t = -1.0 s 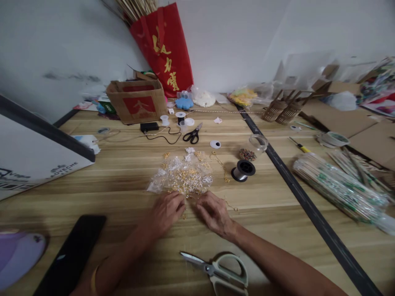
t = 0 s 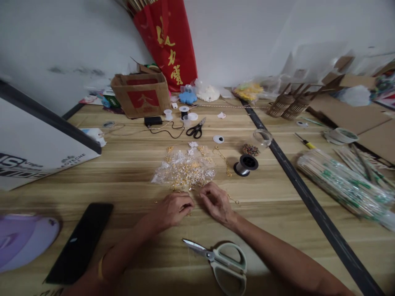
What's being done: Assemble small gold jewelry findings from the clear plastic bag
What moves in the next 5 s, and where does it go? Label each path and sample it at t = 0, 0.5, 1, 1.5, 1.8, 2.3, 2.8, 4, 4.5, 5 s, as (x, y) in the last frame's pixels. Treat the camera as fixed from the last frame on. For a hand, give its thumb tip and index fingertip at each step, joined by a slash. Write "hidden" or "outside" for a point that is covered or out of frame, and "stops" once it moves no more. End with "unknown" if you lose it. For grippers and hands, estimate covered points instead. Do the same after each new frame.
left hand: (191, 207)/(192, 212) (192, 223)/(197, 225) (171, 235)/(189, 229) (146, 249)/(171, 242) (139, 253)/(165, 246) (170, 233)/(172, 234) (181, 224)/(179, 227) (190, 180)/(192, 183) (192, 180)/(193, 184) (194, 181)/(195, 185)
right hand: (202, 196)/(202, 198) (202, 195)/(202, 199) (202, 197)/(201, 200) (202, 198)/(202, 201) (201, 198)/(201, 200) (201, 198)/(201, 201) (201, 198)/(202, 201) (199, 202)/(196, 205) stops

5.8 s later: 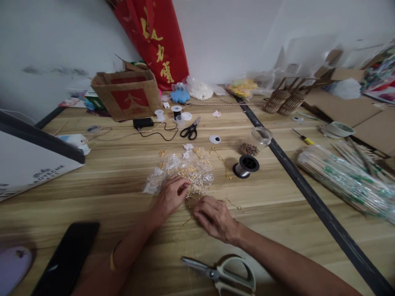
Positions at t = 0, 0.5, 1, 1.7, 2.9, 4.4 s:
left hand: (186, 186)/(191, 186) (187, 185)/(189, 185) (187, 185)/(190, 186) (191, 187)/(191, 188) (193, 187)/(194, 190) (197, 191)/(199, 193)
right hand: (197, 214)/(194, 216) (196, 216)/(193, 217) (196, 217)/(193, 217) (193, 230)/(192, 230) (193, 232)/(190, 231) (190, 247)/(188, 241)

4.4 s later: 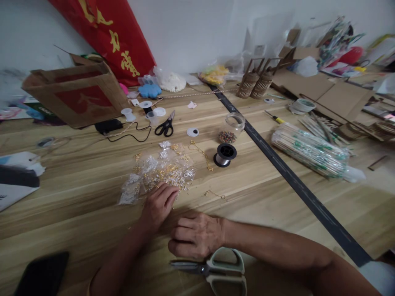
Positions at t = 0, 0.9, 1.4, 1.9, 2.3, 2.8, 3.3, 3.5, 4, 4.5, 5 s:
small gold earring finding: hidden hidden hidden hidden (176, 212) (174, 211) (176, 214) (173, 220) stops
left hand: (177, 191)/(179, 193) (171, 190)/(174, 190) (169, 191)/(172, 194) (178, 196)/(176, 204) (175, 208)/(175, 214) (172, 208)/(173, 213) (160, 200)/(161, 205) (161, 201)/(162, 203) (165, 210)/(165, 212) stops
right hand: (174, 253)/(172, 247) (173, 250)/(172, 246) (177, 230)/(175, 230) (178, 218)/(179, 217) (180, 213)/(180, 215) (178, 211)/(177, 213) (179, 214)/(180, 215) (177, 222)/(177, 224) stops

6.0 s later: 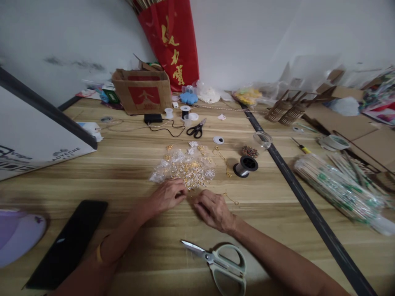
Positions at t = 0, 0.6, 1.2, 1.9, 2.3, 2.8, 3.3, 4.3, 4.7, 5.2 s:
small gold earring finding: (193, 202) (195, 192) (197, 195) (198, 195) (199, 195) (200, 195) (193, 201) (196, 202) (198, 197) (200, 196)
tiny gold jump ring: (186, 193) (192, 192) (195, 194) (196, 194) (196, 194) (196, 194) (186, 203) (194, 203) (193, 200) (190, 193)
left hand: (184, 194)/(183, 199) (191, 194)/(191, 194) (197, 196)/(194, 194) (195, 194)/(195, 193) (194, 197)/(195, 195) (191, 197)/(196, 198) (179, 206)/(182, 211) (196, 207)/(194, 207) (196, 203)/(192, 204) (193, 195)/(189, 196)
right hand: (197, 205)/(195, 207) (201, 197)/(199, 200) (200, 197)/(200, 200) (199, 197)/(199, 199) (201, 194)/(201, 196) (202, 193)/(203, 195) (196, 203)/(197, 206) (197, 200)/(198, 203) (200, 195)/(201, 199) (202, 195)/(202, 200)

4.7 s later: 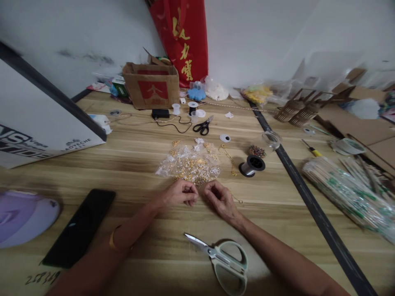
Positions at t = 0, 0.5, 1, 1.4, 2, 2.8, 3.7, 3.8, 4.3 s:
small gold earring finding: (203, 193) (205, 192) (202, 192) (201, 194) (200, 195) (199, 197) (191, 205) (191, 205) (189, 210)
tiny gold jump ring: (197, 195) (195, 188) (199, 191) (200, 193) (199, 194) (198, 196) (190, 204) (190, 204) (188, 209)
left hand: (201, 199)/(196, 199) (199, 190)/(193, 192) (202, 194)/(198, 193) (203, 195)/(199, 194) (202, 195)/(198, 195) (202, 198)/(195, 198) (187, 209)/(186, 211) (187, 210)/(185, 211) (190, 216)/(185, 214)
right hand: (205, 191)/(206, 194) (207, 191)/(207, 195) (204, 192)/(205, 197) (203, 194)/(204, 198) (203, 195)/(203, 199) (202, 197)/(201, 197) (196, 215)/(193, 212) (196, 216)/(192, 213) (194, 222)/(189, 217)

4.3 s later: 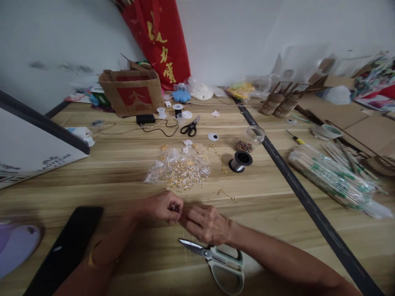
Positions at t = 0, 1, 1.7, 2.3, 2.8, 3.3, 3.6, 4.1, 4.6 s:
small gold earring finding: (180, 215) (181, 214) (182, 213) (182, 211) (181, 212) (180, 213) (207, 184) (221, 181) (222, 181)
left hand: (182, 221)/(177, 220) (181, 220)/(178, 217) (181, 215)/(179, 215) (182, 212)/(179, 212) (184, 212)/(179, 211) (184, 211)/(178, 210) (184, 206)/(178, 204) (182, 190)/(176, 191) (180, 184)/(176, 187)
right hand: (186, 227)/(181, 223) (188, 223)/(182, 220) (188, 221)/(184, 218) (187, 218)/(186, 217) (187, 217)/(186, 216) (186, 221)/(185, 217) (208, 190)/(206, 190) (225, 187)/(226, 190) (225, 188)/(226, 191)

